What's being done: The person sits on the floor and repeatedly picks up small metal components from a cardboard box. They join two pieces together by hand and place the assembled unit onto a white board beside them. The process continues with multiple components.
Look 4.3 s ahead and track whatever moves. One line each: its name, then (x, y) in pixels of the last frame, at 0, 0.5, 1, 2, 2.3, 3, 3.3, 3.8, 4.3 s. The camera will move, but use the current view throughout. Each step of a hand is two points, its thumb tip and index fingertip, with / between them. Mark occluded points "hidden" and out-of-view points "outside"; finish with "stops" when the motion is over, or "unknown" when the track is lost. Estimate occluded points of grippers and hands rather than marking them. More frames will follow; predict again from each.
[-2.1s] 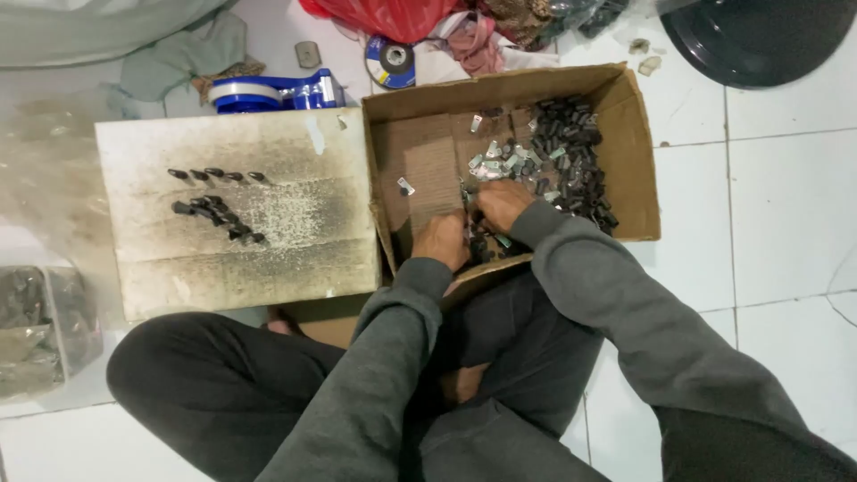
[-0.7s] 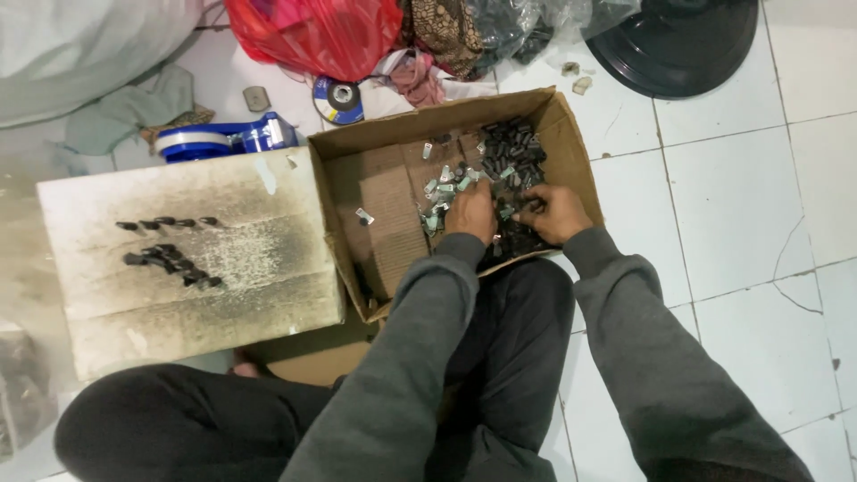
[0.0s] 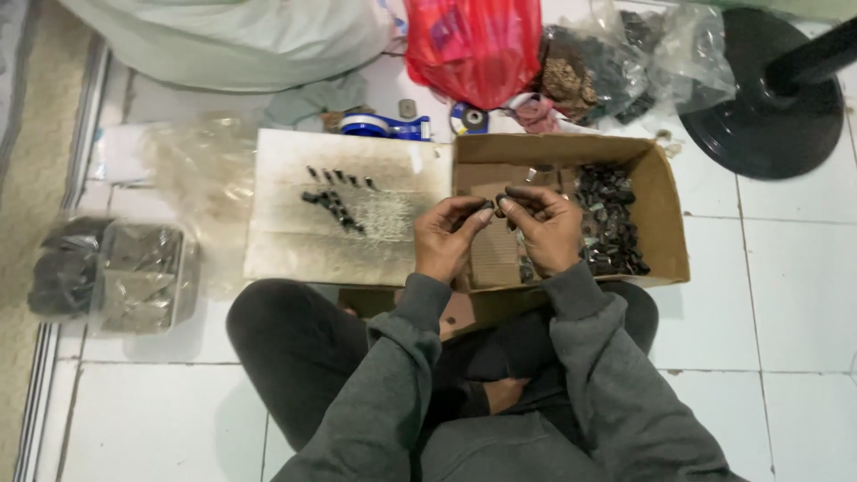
small black plastic cap: (487, 205) (443, 217) (453, 235) (446, 220) (439, 217) (388, 194) (376, 191) stops
small silver metal clip: (501, 202) (453, 215) (454, 224) hidden hidden hidden hidden hidden hidden
left hand: (488, 212)/(482, 197) (445, 225)/(435, 214) (456, 236)/(448, 225) (439, 225)/(436, 216) (428, 219)/(425, 211) (393, 215)/(385, 209) (385, 214)/(380, 208) (425, 222)/(419, 219) (507, 235)/(505, 222)
right hand: (503, 203)/(510, 190) (455, 221)/(460, 210) (465, 241)/(464, 231) (455, 219)/(454, 214) (450, 212)/(449, 206) (400, 194)/(396, 188) (398, 191)/(392, 163) (454, 185)/(448, 157) (549, 231)/(545, 223)

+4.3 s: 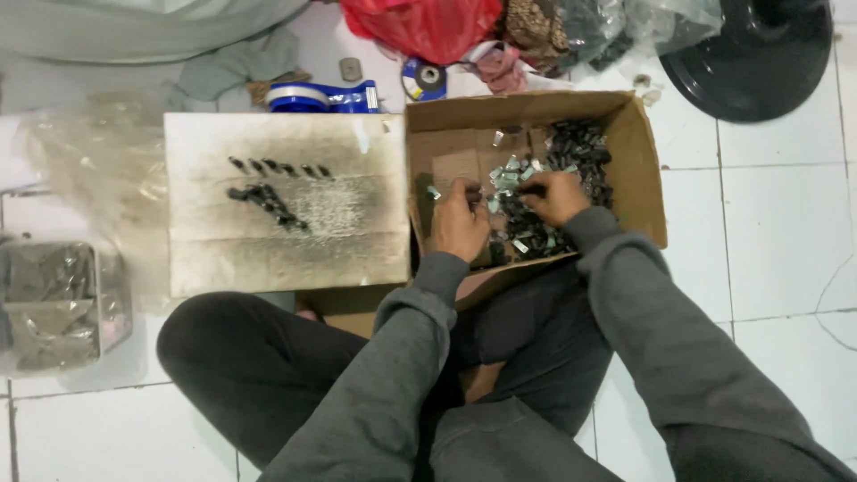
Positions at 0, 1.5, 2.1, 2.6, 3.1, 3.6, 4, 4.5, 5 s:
small black plastic cap: hidden hidden (521, 188) (414, 202) (337, 200) (327, 183) (315, 185) stops
small silver metal clip: hidden hidden (526, 186) (412, 195) hidden hidden hidden hidden hidden
left hand: (478, 205)/(475, 189) (555, 225)/(553, 227) (517, 197)/(517, 184) (413, 209)/(411, 203) (344, 226)/(345, 214) (343, 216)/(340, 207) (372, 223)/(366, 221) (492, 205)/(491, 197) (526, 189)/(520, 178)
right hand: (525, 193)/(520, 183) (575, 207)/(575, 198) (530, 185)/(527, 178) (425, 199)/(425, 188) (358, 195)/(352, 176) (357, 188)/(351, 173) (382, 192)/(382, 175) (552, 181)/(554, 171) (538, 197)/(538, 189)

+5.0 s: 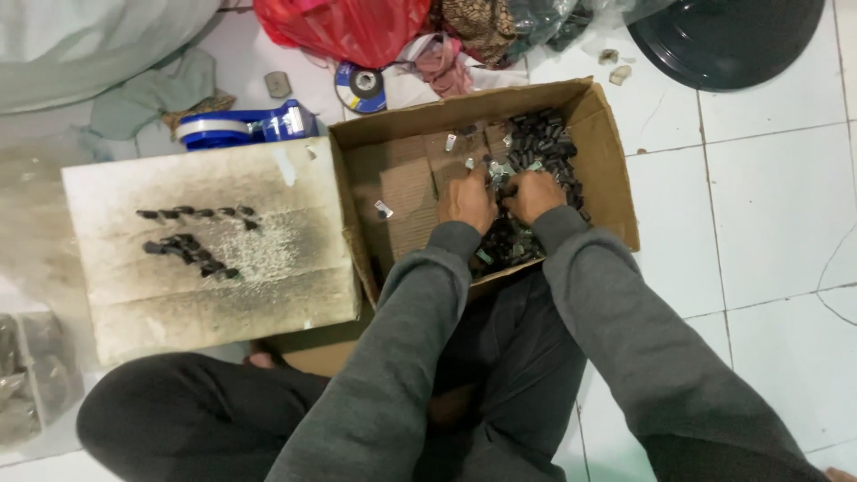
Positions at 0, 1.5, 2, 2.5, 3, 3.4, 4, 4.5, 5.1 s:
small black plastic cap: hidden (369, 243) (301, 285) (318, 295) (332, 283) (307, 270) (266, 231) stops
small silver metal clip: hidden (396, 233) (317, 274) (317, 276) (322, 271) hidden hidden hidden hidden
left hand: (490, 194)/(484, 183) (370, 253)/(360, 239) (298, 294)/(287, 281) (311, 300)/(308, 284) (321, 299)/(316, 283) (289, 288)/(273, 272) (277, 281)/(273, 270) (293, 285)/(289, 272) (414, 246)/(414, 233)
right hand: (508, 198)/(508, 189) (397, 231)/(403, 219) (322, 279)/(326, 268) (339, 294)/(335, 285) (344, 284)/(344, 265) (324, 261)/(323, 248) (301, 228)/(290, 216) (303, 244)/(295, 226) (513, 183)/(510, 175)

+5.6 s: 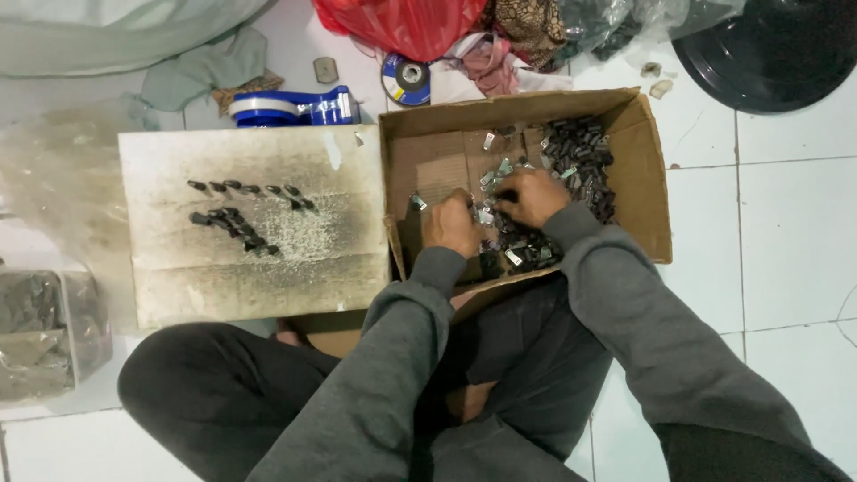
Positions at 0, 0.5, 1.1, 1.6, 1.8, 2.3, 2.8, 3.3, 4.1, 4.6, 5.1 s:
small black plastic cap: hidden hidden hidden hidden (502, 213) (448, 233) (419, 257) (367, 253) (301, 226) (295, 222) (295, 222)
small silver metal clip: hidden hidden hidden hidden (543, 210) (459, 224) hidden hidden hidden hidden hidden
left hand: (475, 226)/(468, 207) (469, 226)/(464, 211) (495, 243)/(494, 235) (498, 237)/(498, 233) (503, 216)/(495, 201) (447, 238)/(444, 221) (420, 261)/(420, 249) (361, 258)/(361, 247) (317, 258)/(312, 247) (341, 275)/(338, 263) (471, 242)/(471, 230)
right hand: (498, 203)/(496, 191) (493, 228)/(490, 221) (551, 212)/(557, 204) (549, 214)/(560, 207) (546, 208)/(558, 192) (463, 228)/(463, 216) (434, 246)/(432, 239) (382, 252)/(385, 241) (320, 222)/(319, 209) (345, 242)/(343, 226) (535, 195)/(538, 188)

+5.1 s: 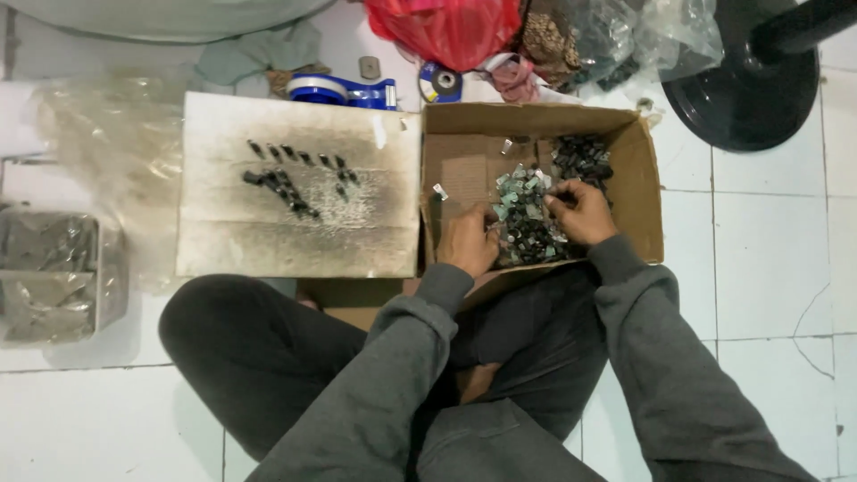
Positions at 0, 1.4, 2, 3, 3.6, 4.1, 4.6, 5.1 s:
small black plastic cap: hidden (497, 206) (428, 213) (425, 227) (419, 225) (373, 225) (353, 200) (354, 196)
small silver metal clip: hidden (512, 206) (444, 205) (435, 216) (419, 209) hidden hidden hidden
left hand: (493, 231)/(493, 219) (497, 212)/(492, 201) (428, 218)/(421, 203) (427, 224)/(422, 211) (419, 229)/(415, 218) (369, 235)/(351, 219) (361, 224)/(356, 226) (359, 227)/(356, 223)
right hand: (550, 196)/(552, 190) (515, 208)/(520, 198) (447, 208)/(452, 195) (441, 227)/(441, 216) (427, 233)/(430, 215) (385, 222)/(388, 209) (379, 206)/(388, 185) (377, 210)/(379, 191)

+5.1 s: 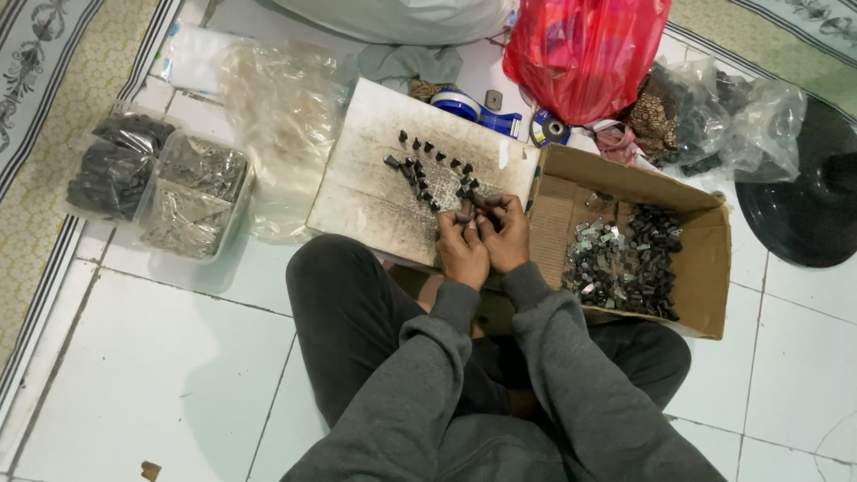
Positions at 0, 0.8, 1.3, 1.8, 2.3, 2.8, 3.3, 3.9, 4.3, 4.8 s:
left hand: (464, 226)/(464, 221) (478, 227)/(470, 222) (577, 252)/(573, 243) (572, 271)/(566, 253) (576, 242)/(579, 229) (596, 247)/(599, 243) (612, 280)/(621, 266) (579, 263)/(578, 267) (619, 287)/(622, 278) (609, 278)/(615, 268)
right hand: (480, 215)/(488, 199) (485, 221)/(490, 202) (593, 241)/(599, 235) (605, 272)/(606, 256) (618, 254)/(615, 247) (632, 255)/(631, 248) (626, 251)/(626, 249) (636, 272)/(639, 267) (627, 281)/(623, 275) (628, 292)/(620, 288)

